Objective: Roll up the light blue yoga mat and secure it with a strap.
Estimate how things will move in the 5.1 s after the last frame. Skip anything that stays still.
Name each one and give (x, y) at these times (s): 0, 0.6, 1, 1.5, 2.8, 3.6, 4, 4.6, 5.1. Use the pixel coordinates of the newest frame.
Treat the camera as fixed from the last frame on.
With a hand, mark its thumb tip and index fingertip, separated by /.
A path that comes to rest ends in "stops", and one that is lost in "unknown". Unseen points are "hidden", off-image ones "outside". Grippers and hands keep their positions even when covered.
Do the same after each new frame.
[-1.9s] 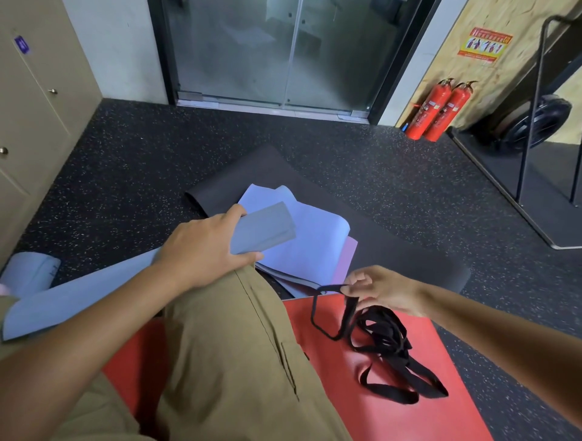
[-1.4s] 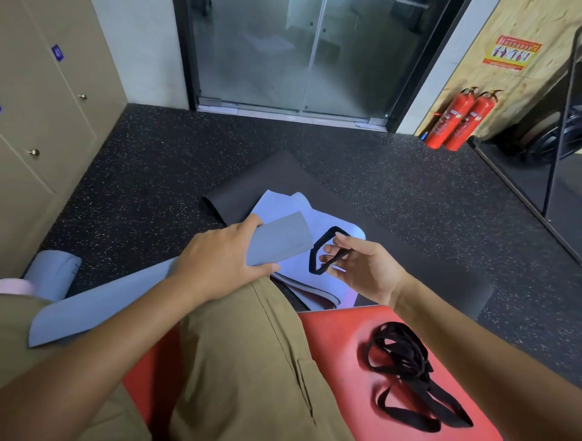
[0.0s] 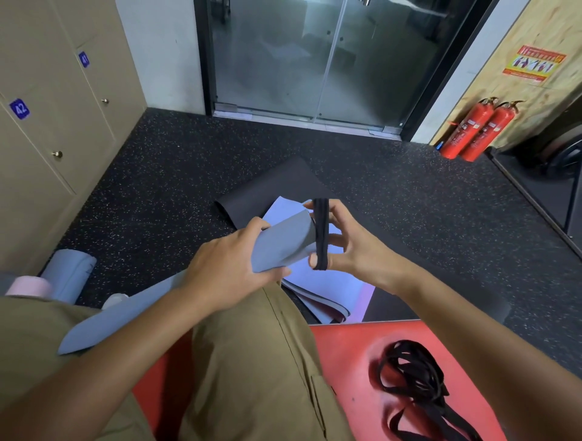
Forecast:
light blue yoga mat: (193, 284) (240, 245) (189, 273) (180, 269) (194, 259) (190, 239) (147, 180) (49, 178) (3, 292)
black elastic strap: (321, 234) (193, 200) (53, 217) outside (121, 304) (145, 262) (79, 178) outside outside
left hand: (292, 268)/(267, 234) (255, 278)/(212, 225) (22, 181)/(74, 198) (27, 187)/(5, 174) (103, 286)/(106, 269) (153, 257)/(141, 222) (117, 176)/(95, 153) (46, 166)/(14, 146) (16, 263)/outside
right hand: (305, 260)/(305, 210) (197, 242)/(185, 167) (99, 269)/(75, 180) (40, 285)/(26, 186) (130, 324)/(148, 232) (165, 232)/(164, 209) (161, 178)/(164, 160) (157, 214)/(161, 200) (116, 230)/(120, 220)

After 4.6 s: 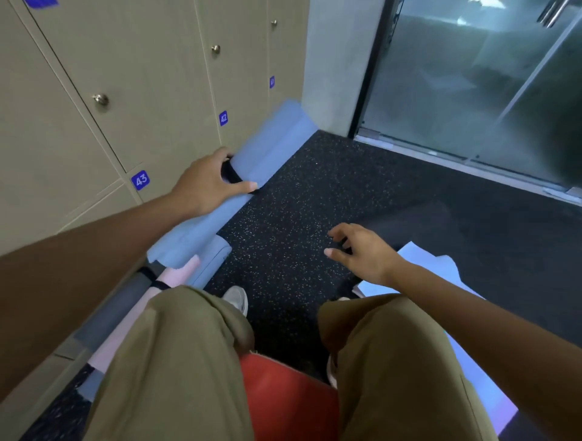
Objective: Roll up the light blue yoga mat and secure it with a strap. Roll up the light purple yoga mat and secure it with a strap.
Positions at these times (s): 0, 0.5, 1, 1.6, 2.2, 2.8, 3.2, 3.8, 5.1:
light blue yoga mat: (233, 180) (172, 250) (139, 288) (164, 279) stops
black elastic strap: (232, 174) (175, 237) (166, 258) (157, 280) stops
light purple yoga mat with pink underside: (455, 314) (455, 314) (455, 314) (455, 314) (455, 314) (403, 261) (431, 273) outside hidden
left hand: (259, 185)/(240, 162) (197, 246)/(181, 234) (155, 269)/(134, 262) (203, 255)/(193, 246) (282, 264)/(282, 255) (302, 268)/(301, 261) (330, 261)/(327, 255) (473, 209)/(463, 191) unknown
right hand: (327, 250)/(330, 233) (274, 244)/(277, 234) (268, 257)/(268, 249) (291, 245)/(292, 237) (359, 270)/(357, 261) (372, 283)/(369, 278) (397, 274)/(397, 271) (508, 200)/(504, 198) unknown

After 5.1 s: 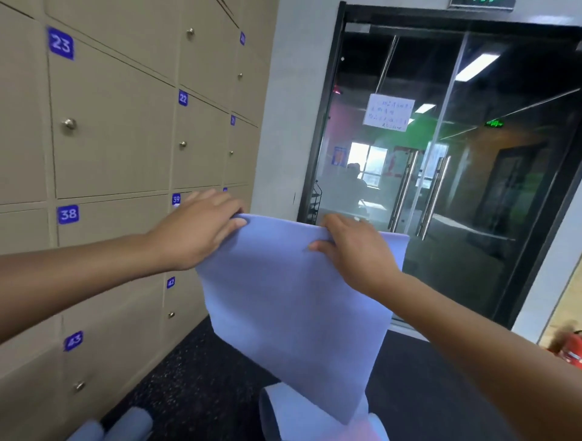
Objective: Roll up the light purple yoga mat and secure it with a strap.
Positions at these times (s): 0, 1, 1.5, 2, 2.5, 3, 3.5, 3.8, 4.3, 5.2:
light purple yoga mat with pink underside: (296, 305) hidden outside outside outside outside outside outside outside outside
left hand: (242, 218)/(233, 225) outside outside outside outside outside outside outside outside outside
right hand: (308, 239)/(331, 237) outside outside outside outside outside outside outside outside outside

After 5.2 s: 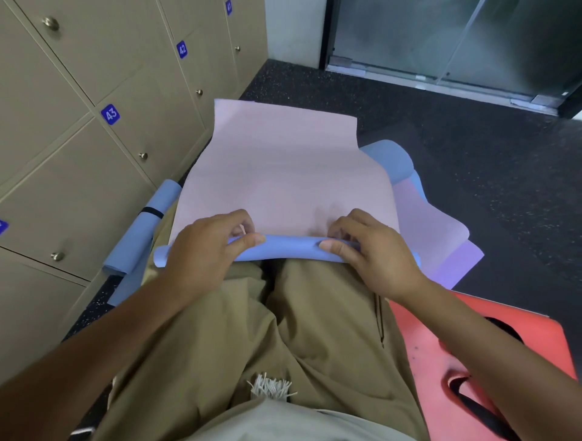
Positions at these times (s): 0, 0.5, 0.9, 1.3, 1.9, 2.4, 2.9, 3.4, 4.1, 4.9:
light purple yoga mat with pink underside: (286, 191) (279, 178) (278, 176) (278, 175) (278, 169) (272, 161) (275, 155) (275, 154) (271, 156) (281, 150)
left hand: (261, 232)/(248, 240) (264, 225)/(244, 227) (260, 218)/(253, 222) (264, 238)/(251, 225) (258, 215)/(253, 217) (260, 210)/(263, 201) (257, 188)/(263, 194) (265, 204)/(262, 185) (265, 188)/(257, 181) (269, 162)/(262, 163)
right hand: (324, 239)/(331, 243) (315, 227)/(348, 231) (315, 221)/(347, 224) (312, 220)/(337, 219) (314, 217)/(334, 213) (309, 193)/(328, 201) (318, 173)/(339, 185) (314, 162)/(330, 173) (298, 177)/(313, 175) (297, 154)/(321, 164)

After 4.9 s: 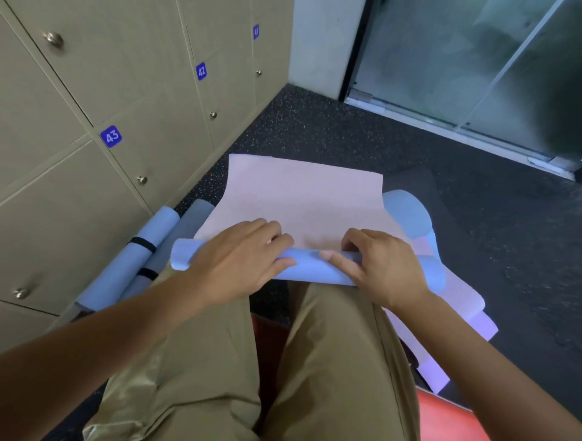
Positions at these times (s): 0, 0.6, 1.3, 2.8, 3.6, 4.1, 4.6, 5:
light purple yoga mat with pink underside: (306, 236) (309, 241) (310, 236) (300, 228) (325, 213) (302, 401) (298, 392) (297, 374)
left hand: (289, 252)/(279, 241) (307, 264)/(275, 244) (293, 269)/(280, 226) (295, 245)/(277, 230) (294, 248)/(261, 190) outside/(226, 401) outside/(232, 395) outside/(239, 374)
right hand: (327, 252)/(351, 256) (344, 236)/(357, 245) (334, 213)/(350, 235) (313, 245)/(333, 222) (341, 243)/(398, 199) outside/(384, 401) outside/(350, 399) (305, 428)/(348, 375)

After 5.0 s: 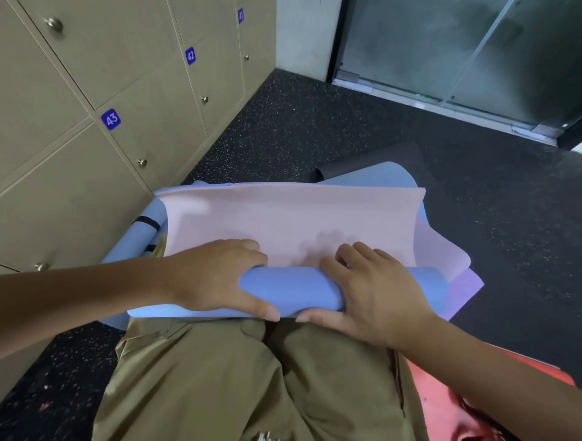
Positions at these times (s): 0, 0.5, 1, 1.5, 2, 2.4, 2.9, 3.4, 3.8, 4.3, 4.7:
light purple yoga mat with pink underside: (291, 277) (289, 268) (289, 251) (288, 242) (293, 231) (291, 223) (294, 209) (295, 197) (300, 183) (323, 125) (323, 132)
left hand: (280, 317)/(244, 285) (268, 286)/(250, 260) (276, 244)/(260, 248) (274, 245)/(246, 228) (279, 215)/(262, 216) (292, 254)/(274, 199) (294, 220)/(278, 202) (294, 231)/(274, 181) (298, 208)/(280, 169) (319, 149)/(294, 128) (317, 165)/(308, 138)
right hand: (299, 311)/(333, 281) (296, 294)/(319, 274) (306, 242)/(332, 251) (300, 219)/(308, 233) (311, 210)/(332, 218) (302, 191)/(327, 209) (322, 196)/(341, 197) (309, 168)/(333, 191) (329, 159)/(353, 176) (417, 39)/(441, 13) (381, 14)/outside

